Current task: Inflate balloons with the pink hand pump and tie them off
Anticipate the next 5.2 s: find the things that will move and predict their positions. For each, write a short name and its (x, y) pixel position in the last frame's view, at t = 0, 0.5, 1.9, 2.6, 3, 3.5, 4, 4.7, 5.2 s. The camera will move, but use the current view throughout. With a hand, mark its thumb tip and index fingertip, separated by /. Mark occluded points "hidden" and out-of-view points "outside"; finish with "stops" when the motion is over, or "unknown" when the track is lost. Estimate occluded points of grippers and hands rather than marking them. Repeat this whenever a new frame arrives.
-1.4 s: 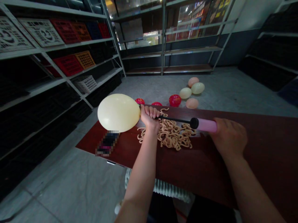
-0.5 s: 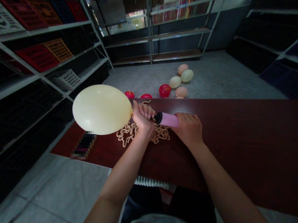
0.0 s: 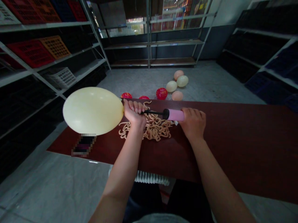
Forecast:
pale yellow balloon: (94, 111) (98, 111) (89, 107) (92, 107) (107, 105) (92, 110) (92, 110) (107, 103) (92, 112)
pink hand pump: (175, 115) (185, 116) (179, 115) (172, 119) (167, 120) (178, 115) (181, 117) (169, 119) (178, 116)
left hand: (124, 97)/(132, 110) (124, 99)/(131, 111) (122, 98)/(129, 109) (124, 94)/(134, 110) (137, 97)/(143, 112) (124, 98)/(129, 110) (119, 96)/(130, 110) (138, 96)/(143, 113) (125, 97)/(131, 111)
right hand: (182, 116)/(182, 111) (191, 116)/(190, 110) (186, 116)/(187, 111) (175, 121)/(179, 118) (170, 121)/(174, 118) (185, 116)/(187, 110) (185, 119)/(186, 115) (172, 121)/(175, 119) (184, 117)/(185, 112)

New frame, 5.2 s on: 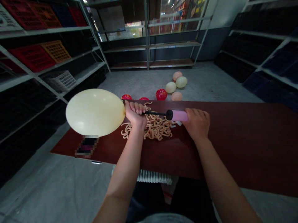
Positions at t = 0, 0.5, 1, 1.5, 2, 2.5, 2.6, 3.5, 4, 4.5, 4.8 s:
pale yellow balloon: (95, 113) (90, 112) (101, 105) (96, 102) (88, 110) (98, 111) (103, 111) (75, 77) (49, 43) (158, 35) (137, 56)
pink hand pump: (178, 116) (185, 115) (170, 120) (170, 117) (182, 116) (178, 119) (174, 119) (168, 117) (171, 127) (184, 117) (182, 117)
left hand: (127, 99)/(133, 111) (122, 99)/(129, 113) (138, 99)/(145, 115) (135, 100)/(140, 113) (123, 101)/(129, 112) (128, 101)/(135, 112) (133, 101)/(139, 113) unknown
right hand: (184, 117)/(185, 112) (188, 116)/(191, 111) (174, 121)/(177, 121) (174, 120)/(176, 115) (187, 116)/(189, 111) (181, 120)/(185, 116) (178, 121)/(181, 118) (177, 120)/(179, 118) (175, 128)/(175, 128) (182, 122)/(182, 122) (180, 120)/(183, 118)

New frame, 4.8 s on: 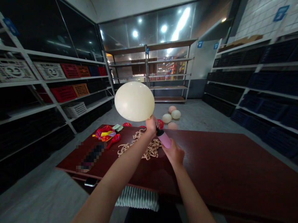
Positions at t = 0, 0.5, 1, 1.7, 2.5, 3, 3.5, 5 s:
pale yellow balloon: (135, 102) (97, 107) (97, 94) (120, 108) (86, 104) (130, 88) hidden (104, 112)
pink hand pump: (164, 139) (153, 142) (158, 140) (156, 140) (151, 144) (164, 139) (161, 141) (151, 145)
left hand: (155, 115)/(153, 121) (126, 114)/(123, 120) (131, 105)/(133, 114) (143, 120)/(142, 126) (117, 109)/(116, 116) (154, 105)/(154, 113) unknown
right hand: (165, 143)/(168, 141) (158, 146)/(160, 143) (158, 145)/(162, 142) (158, 145)/(161, 142) (154, 148)/(157, 142) (161, 142)/(166, 141) (160, 145)/(164, 143) (150, 154)/(157, 147)

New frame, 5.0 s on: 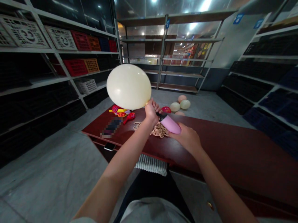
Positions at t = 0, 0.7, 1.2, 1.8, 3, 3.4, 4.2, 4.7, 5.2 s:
pale yellow balloon: (129, 87) (106, 96) (106, 95) (125, 99) (125, 96) (124, 96) (118, 115) (117, 108) (110, 109)
pink hand pump: (170, 125) (178, 127) (179, 124) (172, 124) (177, 125) (182, 131) (183, 122) (182, 126) (187, 125)
left hand: (154, 98)/(152, 106) (137, 100)/(134, 104) (143, 96)/(145, 105) (151, 106)/(149, 110) (156, 103)/(157, 111) (150, 104)/(148, 110) (151, 106)/(152, 114) (148, 107)/(147, 113) (139, 105)/(140, 112)
right hand: (168, 132)/(174, 127) (181, 134)/(184, 127) (178, 132)/(182, 125) (175, 130)/(178, 127) (176, 131)/(182, 128) (182, 135)/(188, 131) (181, 125)/(183, 121) (182, 130)/(184, 125) (186, 129)/(189, 126)

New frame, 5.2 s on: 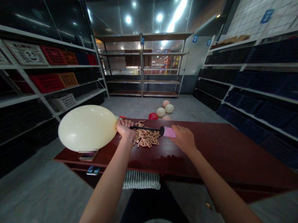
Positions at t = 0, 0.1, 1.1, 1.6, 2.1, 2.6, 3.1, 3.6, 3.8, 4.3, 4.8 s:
pale yellow balloon: (88, 128) (87, 135) (99, 121) (90, 115) (105, 113) (94, 107) (132, 105) (163, 104) (157, 101) (169, 104) (165, 106)
pink hand pump: (169, 132) (169, 131) (164, 139) (163, 137) (154, 138) (169, 143) (172, 144) stops
left hand: (122, 118)/(123, 125) (123, 117)/(125, 125) (130, 118)/(131, 127) (131, 114)/(133, 124) (138, 117)/(139, 126) (123, 114)/(123, 122) unknown
right hand: (170, 135)/(173, 130) (170, 134)/(172, 130) (166, 142)/(168, 141) (164, 141)/(166, 137) (154, 141)/(152, 130) (168, 145)/(159, 140) (156, 136)/(148, 128) (155, 127)/(152, 124) (155, 122)/(152, 123) (161, 117)/(159, 118) (159, 118)/(157, 119)

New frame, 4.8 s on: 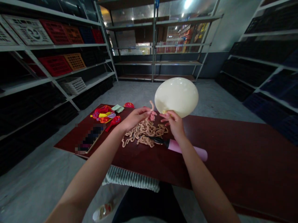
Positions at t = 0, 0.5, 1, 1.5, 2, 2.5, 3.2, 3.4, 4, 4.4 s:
pale yellow balloon: (176, 98) (174, 98) (164, 101) (158, 102) (154, 97) (151, 120) (174, 111) (176, 118) (158, 91) (157, 113)
tan elastic tie: (152, 108) (163, 105) (164, 112) (162, 116) (161, 115) (156, 123) (156, 135) (168, 133) (159, 138) (162, 136)
left hand: (152, 114)/(155, 116) (164, 108)/(164, 101) (162, 119)/(167, 111) (168, 115)/(171, 116) (162, 118)/(164, 118) (150, 117)/(152, 115) (157, 119)/(160, 119) (153, 126)/(156, 129) (145, 128)/(148, 133) (156, 136)/(156, 136)
right hand: (166, 113)/(164, 114) (163, 114)/(161, 114) (161, 116)/(159, 116) (165, 115)/(160, 115) (166, 116)/(158, 106) (167, 128)/(161, 133) (156, 142)/(157, 142) (179, 132)/(180, 140) (158, 132)/(161, 141) (160, 132)/(163, 144)

